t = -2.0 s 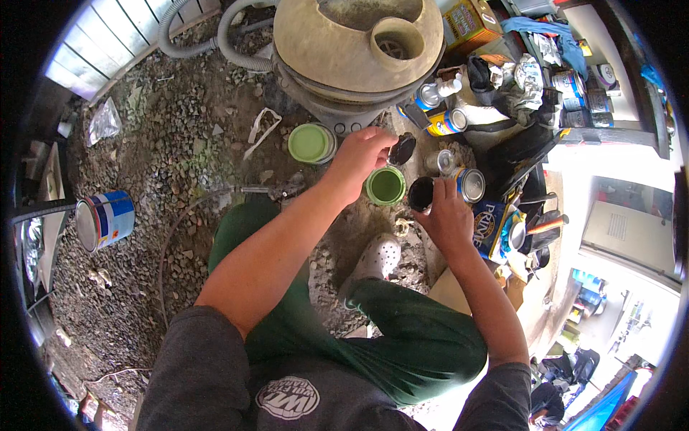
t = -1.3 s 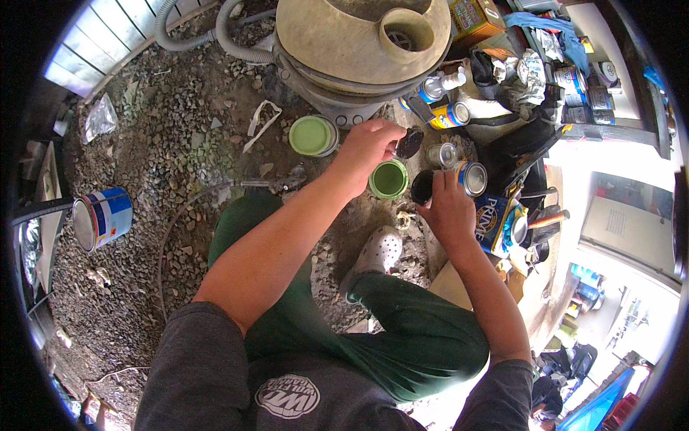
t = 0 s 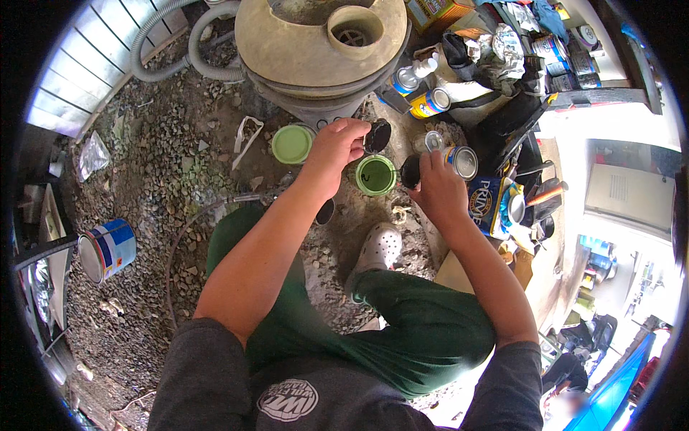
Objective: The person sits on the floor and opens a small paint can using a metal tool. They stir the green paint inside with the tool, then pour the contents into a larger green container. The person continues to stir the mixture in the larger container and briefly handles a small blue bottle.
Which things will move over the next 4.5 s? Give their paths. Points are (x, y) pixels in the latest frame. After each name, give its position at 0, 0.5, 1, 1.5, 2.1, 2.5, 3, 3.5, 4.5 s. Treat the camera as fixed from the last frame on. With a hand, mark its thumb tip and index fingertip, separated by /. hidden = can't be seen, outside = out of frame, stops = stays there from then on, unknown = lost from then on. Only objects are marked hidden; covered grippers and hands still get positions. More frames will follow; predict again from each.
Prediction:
small can of black paint: (412, 171) (412, 177) (411, 176) (415, 174) (410, 184) (407, 186) (413, 186) (422, 183) (408, 172)
small black-stained can lid: (378, 136) (381, 136) (382, 138) (378, 140) (384, 150) (395, 152) (416, 182) (418, 180) (410, 170)
left hand: (369, 126)/(364, 127) (372, 125)/(369, 129) (373, 129)/(370, 131) (369, 130)/(364, 131) (372, 139)/(370, 140) (389, 150)/(387, 150) (408, 196)/(405, 192) (412, 195)/(414, 178) (399, 180)/(387, 137)
right hand: (414, 193)/(427, 163) (416, 199)/(428, 169) (416, 197)/(427, 167) (408, 194)/(430, 168) (395, 201)/(421, 174) (391, 204)/(417, 173) (396, 200)/(419, 173) (399, 197)/(424, 172) (407, 178)/(413, 156)

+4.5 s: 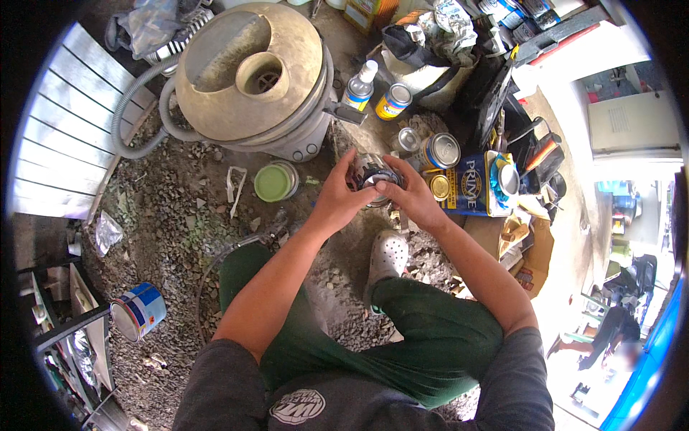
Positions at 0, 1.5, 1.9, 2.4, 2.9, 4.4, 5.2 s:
small can of black paint: (374, 181) (378, 135) (392, 132) stops
small black-stained can lid: (377, 178) (378, 133) (391, 130) stops
yellow can of green paint: (359, 188) (359, 188) (359, 188) (359, 188) (375, 172) (400, 198) (403, 199)
flat metal stirring tool: hidden hidden (412, 254) (418, 235) (434, 242) (400, 207) (402, 202)
left hand: (374, 189)/(353, 151) (371, 132)/(356, 133) (406, 275)/(406, 264) (347, 225)/(319, 209) (370, 197)/(357, 156) (378, 222)/(387, 168) (382, 227)/(390, 166)
right hand: (378, 186)/(385, 161) (418, 256)/(409, 249) (411, 260)/(405, 261) (435, 253)/(431, 246) (448, 245)/(443, 243) (404, 228)/(403, 210) (405, 232)/(405, 209)

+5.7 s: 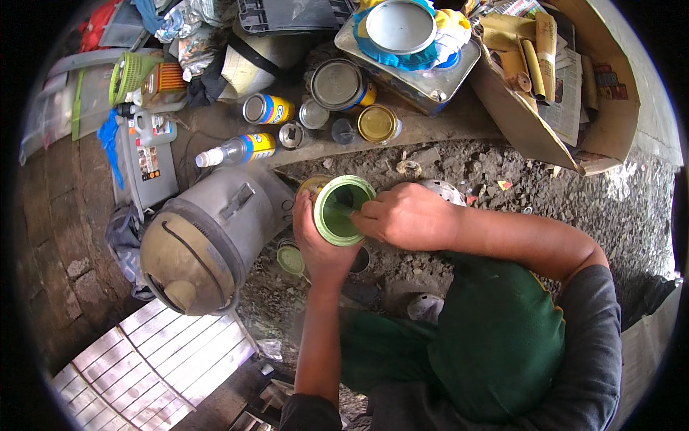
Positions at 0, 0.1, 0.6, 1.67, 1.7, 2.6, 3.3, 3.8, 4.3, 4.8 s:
right hand: (379, 231)/(358, 217) (380, 226)/(362, 213) (378, 219)/(377, 212) (379, 226)/(380, 219) (379, 225)/(380, 218) (376, 224)/(376, 214) (380, 216)/(378, 204) stops

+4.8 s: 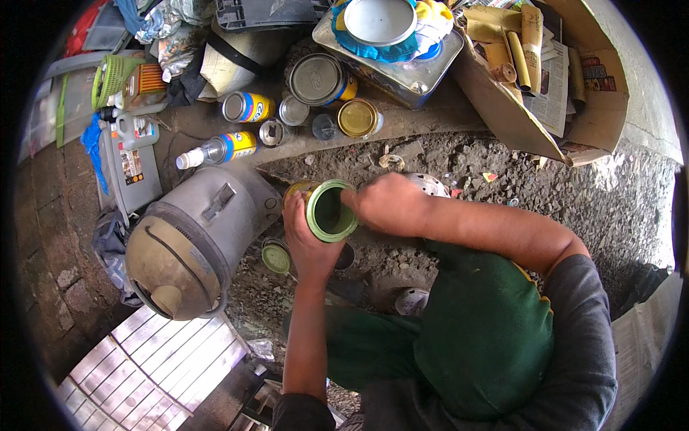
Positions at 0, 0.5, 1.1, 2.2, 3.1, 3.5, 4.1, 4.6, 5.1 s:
right hand: (361, 215)/(358, 204) (358, 214)/(352, 202) (361, 218)/(353, 205) (359, 211)/(354, 199) (355, 209)/(350, 197) (356, 216)/(350, 203) (350, 215)/(346, 210) (350, 223)/(336, 212) (352, 231)/(330, 218)

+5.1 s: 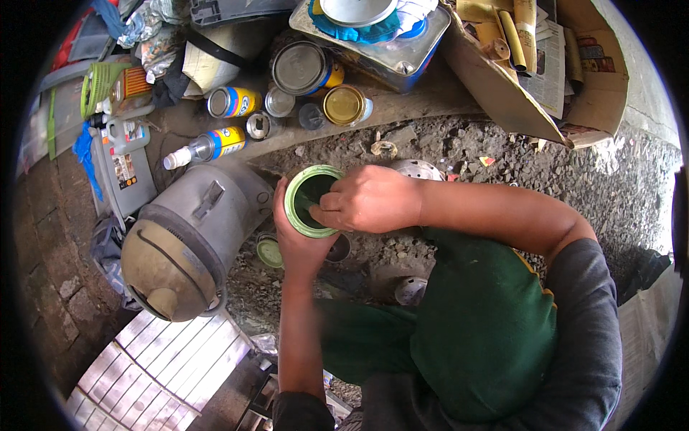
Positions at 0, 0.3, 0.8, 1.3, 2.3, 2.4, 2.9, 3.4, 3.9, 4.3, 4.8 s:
yellow can of green paint: (314, 200) (316, 200) (324, 196) (324, 196) (324, 198) (327, 198) (328, 197) (328, 197) (329, 199) (328, 198) (319, 192)
flat metal stirring tool: (308, 205) (321, 209) (333, 187) (334, 188) (336, 193) (337, 198) (340, 190) (341, 189) (339, 191) (341, 200) (326, 190)
left hand: (348, 223)/(282, 185) (343, 218)/(281, 185) (343, 211)/(293, 182) (343, 210)/(294, 184) (344, 213)/(297, 187) (344, 214)/(298, 187) (348, 214)/(302, 186) (348, 214)/(302, 187) (348, 214)/(301, 189) (348, 213)/(300, 187) (343, 209)/(284, 187)
right hand: (344, 222)/(319, 210) (354, 217)/(338, 207) (351, 198)/(358, 189) (353, 200)/(358, 192) (357, 200)/(357, 192) (356, 199)/(357, 191) (360, 194)/(361, 188) (359, 195)/(357, 188) (360, 196)/(361, 190) (360, 195)/(356, 189) (357, 170)/(357, 164)

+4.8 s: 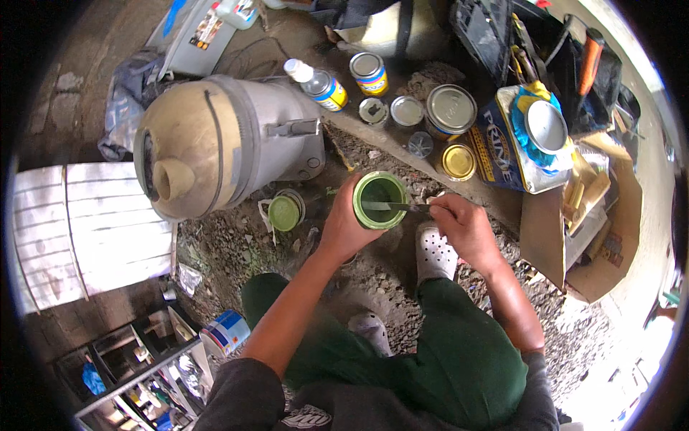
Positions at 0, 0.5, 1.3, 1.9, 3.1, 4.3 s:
yellow can of green paint: (380, 200) (389, 208) (374, 183) (340, 197) (351, 176) (416, 208)
flat metal stirring tool: (396, 206) (410, 205) (384, 160) (345, 172) hidden (443, 193)
blue and yellow rag bundle with round metal lid: (543, 126) (543, 126) (539, 118) (431, 98) (447, 107) (447, 107)
rectangular blue Prime tin: (510, 149) (510, 149) (510, 149) (510, 149) (532, 136) (469, 291)
left hand: (385, 227)/(357, 174) (391, 236)/(365, 182) (391, 223)/(348, 164) (367, 233)/(317, 176) (357, 196)/(325, 155) (427, 232)/(397, 175)
right hand: (434, 211)/(433, 207) (437, 217)/(436, 209) (536, 146)/(545, 105) (444, 121)/(450, 87) (495, 153)/(530, 112) (536, 321)/(479, 282)

